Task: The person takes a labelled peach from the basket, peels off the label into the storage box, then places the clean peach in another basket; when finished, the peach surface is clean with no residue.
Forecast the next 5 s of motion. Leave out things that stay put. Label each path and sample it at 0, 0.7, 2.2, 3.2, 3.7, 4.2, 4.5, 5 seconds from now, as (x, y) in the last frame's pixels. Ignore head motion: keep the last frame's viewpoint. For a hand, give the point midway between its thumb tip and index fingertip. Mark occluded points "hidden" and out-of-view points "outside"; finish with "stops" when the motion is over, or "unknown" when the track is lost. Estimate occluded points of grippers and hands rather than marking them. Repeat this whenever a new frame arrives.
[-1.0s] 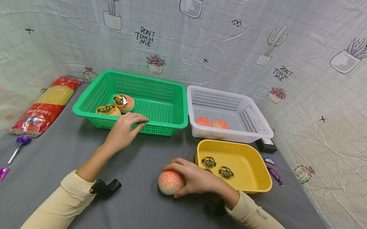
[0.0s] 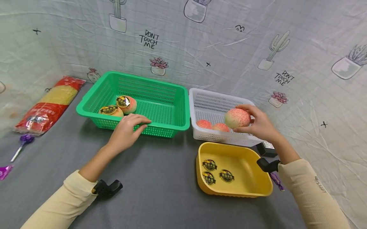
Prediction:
red-speckled pale peach: (237, 119) (239, 130) stops
yellow peach with red blush: (114, 113) (114, 113) (114, 113) (114, 113) (108, 112) (109, 111) (108, 111) (106, 110)
left hand: (147, 125) (148, 125) (131, 111) (82, 100) stops
right hand: (234, 119) (238, 130) (218, 111) (124, 108) (111, 109) (109, 111) (110, 111) (107, 112)

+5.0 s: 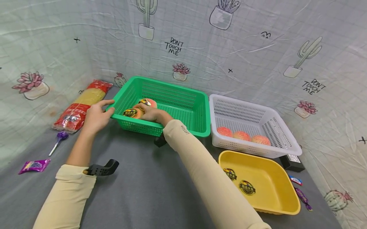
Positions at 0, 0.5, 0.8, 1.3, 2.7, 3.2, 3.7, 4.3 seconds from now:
yellow peach with red blush: (134, 113) (135, 112) (143, 108) (183, 144) (191, 190) stops
black and gold fruit label: (130, 113) (132, 109) (143, 100) (185, 137) (192, 185) (192, 184) (195, 176) (252, 168)
left hand: (111, 103) (111, 103) (112, 103) (112, 103) (182, 170) (188, 184) stops
right hand: (132, 114) (134, 111) (145, 104) (181, 139) (197, 185) (197, 188) (202, 182) (255, 174)

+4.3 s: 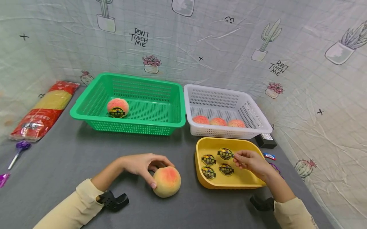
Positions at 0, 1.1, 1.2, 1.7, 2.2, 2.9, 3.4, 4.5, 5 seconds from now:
yellow peach with red blush: (166, 182) (167, 182) (167, 182) (166, 183) (166, 183) (178, 170) (211, 110) (206, 112) (205, 113)
left hand: (164, 177) (164, 177) (164, 177) (158, 149) (137, 122) (136, 124) unknown
right hand: (231, 159) (231, 152) (229, 151) (194, 166) (165, 181) (175, 169) (209, 110) (204, 110) (206, 112)

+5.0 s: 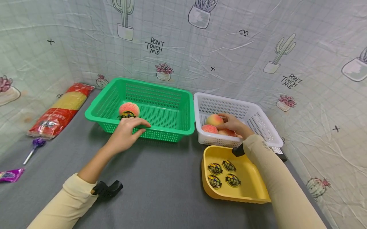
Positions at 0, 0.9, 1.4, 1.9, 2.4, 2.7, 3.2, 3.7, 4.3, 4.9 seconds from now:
pink peach: (129, 111) (129, 111) (129, 111) (127, 112) (128, 113) (130, 114) (133, 115) (138, 109) (158, 131) (165, 180)
black and gold fruit label: (128, 115) (128, 115) (128, 115) (126, 117) (127, 119) (127, 119) (128, 117) (131, 107) (156, 125) (160, 179)
left hand: (147, 130) (108, 107) (100, 113) (99, 113) (99, 114) (99, 115) (100, 115) (100, 113) (102, 111) (145, 129)
right hand: (216, 121) (183, 98) (140, 106) (131, 112) (130, 112) (130, 114) (130, 113) (135, 110) (156, 130) (161, 182)

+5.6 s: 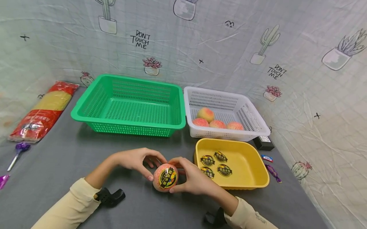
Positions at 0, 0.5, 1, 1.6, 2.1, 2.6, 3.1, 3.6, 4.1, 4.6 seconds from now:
pink peach: (165, 177) (164, 175) (164, 175) (164, 174) (164, 175) (164, 176) (163, 177) (163, 174) (164, 174) (194, 158)
black and gold fruit label: (167, 177) (167, 174) (167, 172) (215, 166) (219, 178) stops
right hand: (167, 177) (172, 175) (174, 172) (218, 162) (220, 165) (217, 162) (178, 169) (160, 174) (161, 174) (191, 155)

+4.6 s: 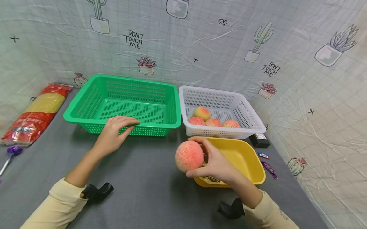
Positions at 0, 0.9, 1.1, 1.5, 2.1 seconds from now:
pink peach: (189, 156) (225, 110) (223, 112) (219, 115) hidden
right hand: (186, 154) (223, 108) (222, 110) (218, 113) unknown

